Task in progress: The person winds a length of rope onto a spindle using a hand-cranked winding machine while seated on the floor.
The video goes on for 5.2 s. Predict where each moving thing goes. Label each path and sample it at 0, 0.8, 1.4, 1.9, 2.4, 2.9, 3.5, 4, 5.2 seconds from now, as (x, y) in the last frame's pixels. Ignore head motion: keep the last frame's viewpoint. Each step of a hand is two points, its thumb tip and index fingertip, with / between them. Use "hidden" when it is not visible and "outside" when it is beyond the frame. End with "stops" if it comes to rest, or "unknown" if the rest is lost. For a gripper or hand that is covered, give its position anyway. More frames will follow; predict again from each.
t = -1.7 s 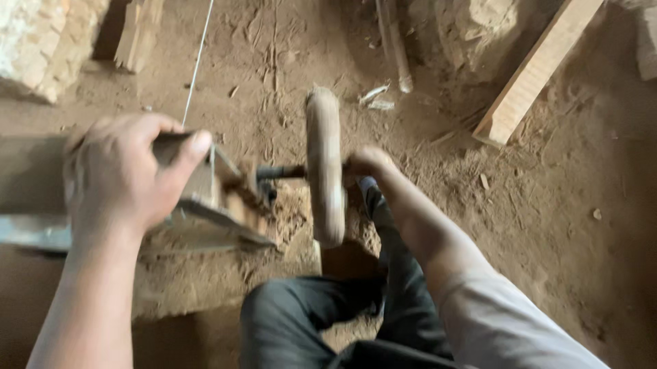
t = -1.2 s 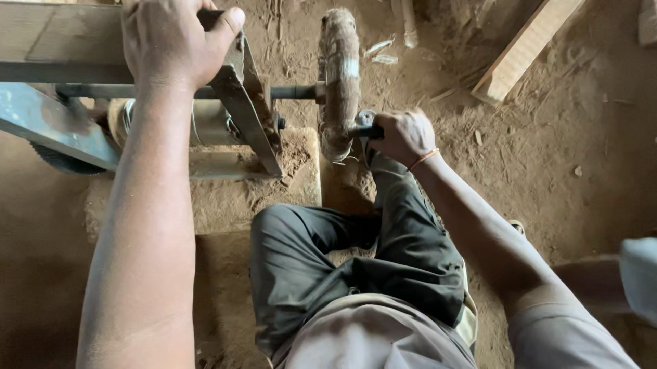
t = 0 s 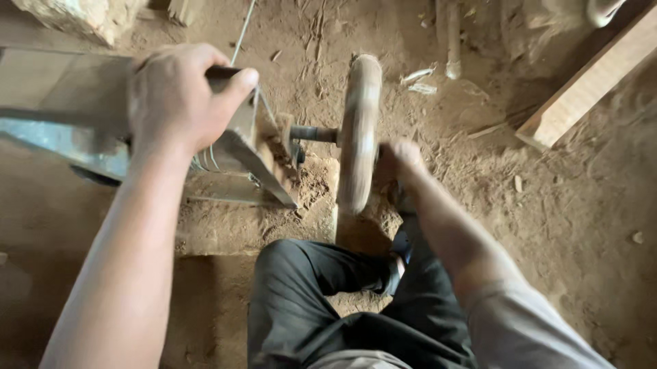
cloth-wrapped crank wheel with handle: (359, 135) (362, 126) (353, 133) (330, 119) (347, 93) (360, 136) (333, 123) (320, 121) (353, 113)
spindle wound with white rope: (205, 156) (217, 148) (198, 142) (186, 138) (153, 119) (195, 153) (178, 148) (165, 143) (180, 137)
right hand: (376, 166)/(385, 158) (405, 109)/(423, 112) (386, 82)/(400, 81) (364, 136)/(370, 127) (372, 175)/(384, 166) (399, 102)/(410, 107) (368, 63)/(386, 78) (347, 134)/(359, 138) (382, 138)/(397, 152)

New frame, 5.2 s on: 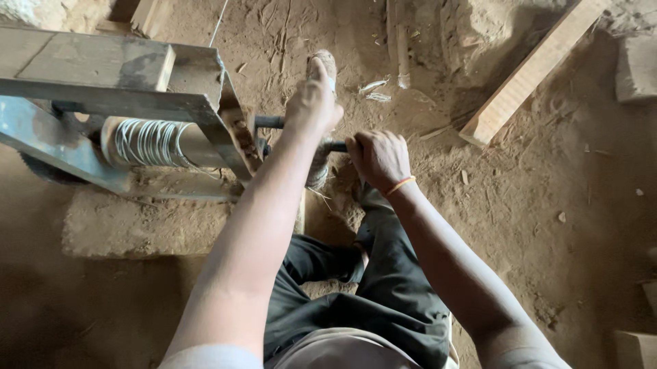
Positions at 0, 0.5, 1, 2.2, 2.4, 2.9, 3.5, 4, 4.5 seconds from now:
cloth-wrapped crank wheel with handle: (321, 121) (316, 131) (302, 137) (325, 124) (322, 127) (310, 137) (296, 137) (302, 125) (317, 126)
spindle wound with white rope: (164, 144) (160, 145) hidden (163, 141) (161, 140) (152, 146) (142, 153) (148, 150) (152, 148)
left hand: (327, 108)/(310, 60) (332, 109)/(309, 80) (326, 164)/(291, 128) (343, 93)/(319, 60) (337, 82)/(316, 63) (323, 196)/(288, 162) (312, 113)/(293, 71) (321, 165)/(293, 127) (327, 120)/(312, 73)
right hand: (348, 140)/(361, 152) (347, 63)/(360, 80) (325, 149)/(333, 150) (354, 102)/(370, 115) (351, 86)/(369, 100) (338, 70)/(354, 84) (322, 166)/(322, 166) (326, 184)/(332, 183) (344, 142)/(358, 155)

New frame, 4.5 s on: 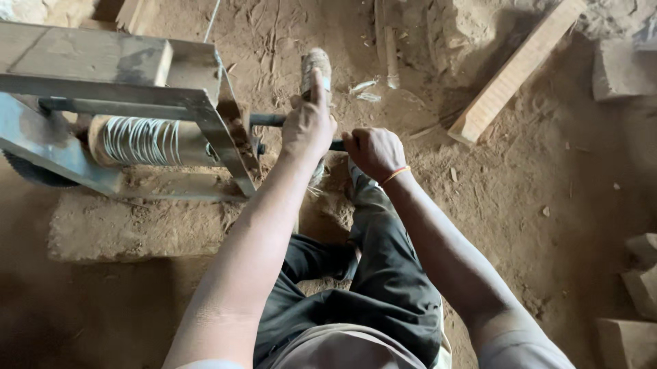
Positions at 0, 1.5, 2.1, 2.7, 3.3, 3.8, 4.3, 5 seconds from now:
cloth-wrapped crank wheel with handle: (316, 119) (283, 134) (305, 105) (310, 135) (301, 101) (304, 143) (310, 116) (315, 121)
spindle wound with white rope: (152, 141) (118, 144) (144, 130) (124, 128) (104, 126) (106, 131) (108, 135) (113, 137)
left hand: (325, 113)/(311, 67) (312, 189)/(275, 149) (318, 103)/(304, 66) (236, 65)/(204, 25) (219, 47)/(188, 30) (231, 90)/(190, 61) (241, 70)/(200, 54) (244, 78)/(207, 62)
right hand: (343, 135)/(356, 147) (307, 161)/(319, 160) (339, 129)/(345, 136) (330, 70)/(342, 82) (328, 135)/(343, 129) (326, 136)/(335, 137) (345, 105)/(356, 105) (346, 186)/(350, 176)

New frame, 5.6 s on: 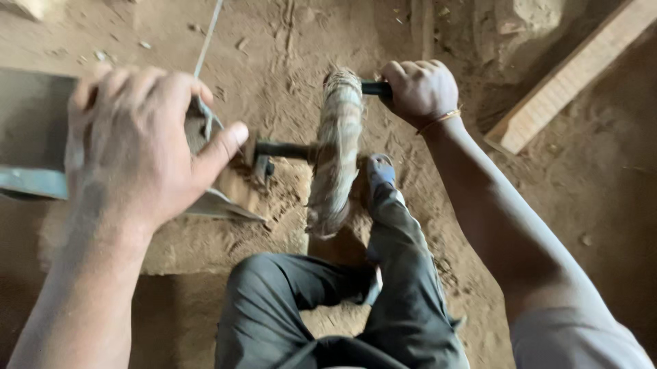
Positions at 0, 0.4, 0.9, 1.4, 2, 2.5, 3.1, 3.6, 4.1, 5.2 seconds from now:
cloth-wrapped crank wheel with handle: (336, 152) (329, 154) (344, 146) (346, 135) (335, 149) (345, 136) (349, 152) (302, 164) (297, 129) (334, 144)
spindle wound with white rope: (96, 167) (103, 165) (111, 163) (108, 163) (103, 163) (107, 159) hidden hidden hidden hidden
left hand: (241, 138)/(195, 105) (238, 145)/(195, 121) (260, 117)/(212, 112) unknown
right hand: (381, 84)/(394, 85) (354, 143)/(366, 144) (369, 228)/(380, 215) (405, 76)/(416, 80) (359, 217)/(364, 203) (373, 216)/(382, 206) (386, 172)/(397, 164) (336, 122)/(350, 118) (332, 156)/(346, 157) (366, 101)/(397, 113)

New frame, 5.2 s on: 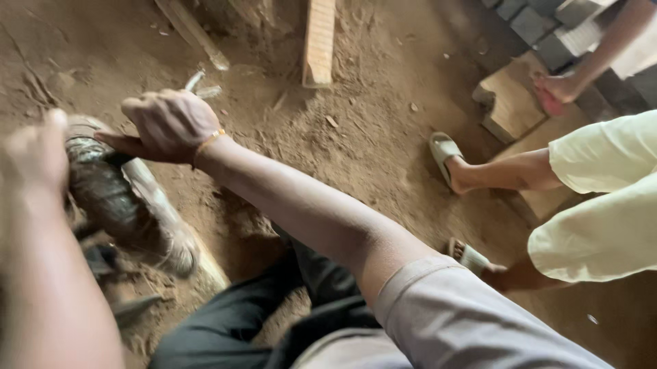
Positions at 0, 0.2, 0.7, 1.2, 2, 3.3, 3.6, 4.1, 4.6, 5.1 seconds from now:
cloth-wrapped crank wheel with handle: (123, 197) (105, 222) (138, 201) (116, 196) (140, 210) (135, 229) (116, 231) (89, 194) (107, 202) (106, 214)
left hand: (63, 119)/(55, 129) (142, 244)/(112, 232) (205, 262)/(132, 249) (100, 161)/(58, 168) (182, 239)/(127, 234) (122, 231)/(61, 209) (191, 272)/(105, 281) (111, 182)/(28, 164) (152, 224)/(84, 220) (172, 259)/(83, 266)
right hand: (94, 144)/(149, 130) (68, 115)/(116, 114) (200, 226)/(228, 228) (139, 194)/(173, 176) (136, 150)/(169, 146) (119, 149)/(150, 149) (198, 247)/(200, 248) (148, 202)/(163, 196) (86, 123)/(124, 119) (157, 196)/(167, 179)

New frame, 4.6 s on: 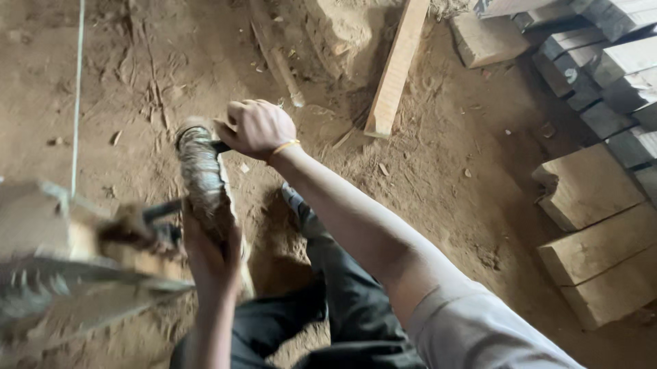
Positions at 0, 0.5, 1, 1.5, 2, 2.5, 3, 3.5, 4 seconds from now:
cloth-wrapped crank wheel with handle: (207, 190) (191, 199) (199, 177) (203, 191) (202, 208) (191, 179) (230, 217) (225, 176) (222, 169)
spindle wound with white rope: (36, 290) (25, 288) (14, 287) (24, 290) outside outside outside (19, 273) outside
left hand: (236, 220)/(186, 200) (238, 256)/(170, 239) (229, 188)/(185, 159) (214, 167)/(171, 140) (239, 257)/(174, 237) (217, 186)/(167, 162) (58, 241)/outside (187, 235)/(138, 212) (248, 188)/(193, 155)
right hand: (216, 122)/(242, 126) (229, 195)/(240, 182) (242, 212)/(257, 209) (220, 109)/(242, 114) (241, 202)/(249, 196) (231, 178)/(255, 180) (249, 177)/(260, 176) (266, 251)/(274, 237) (276, 247)/(282, 230)

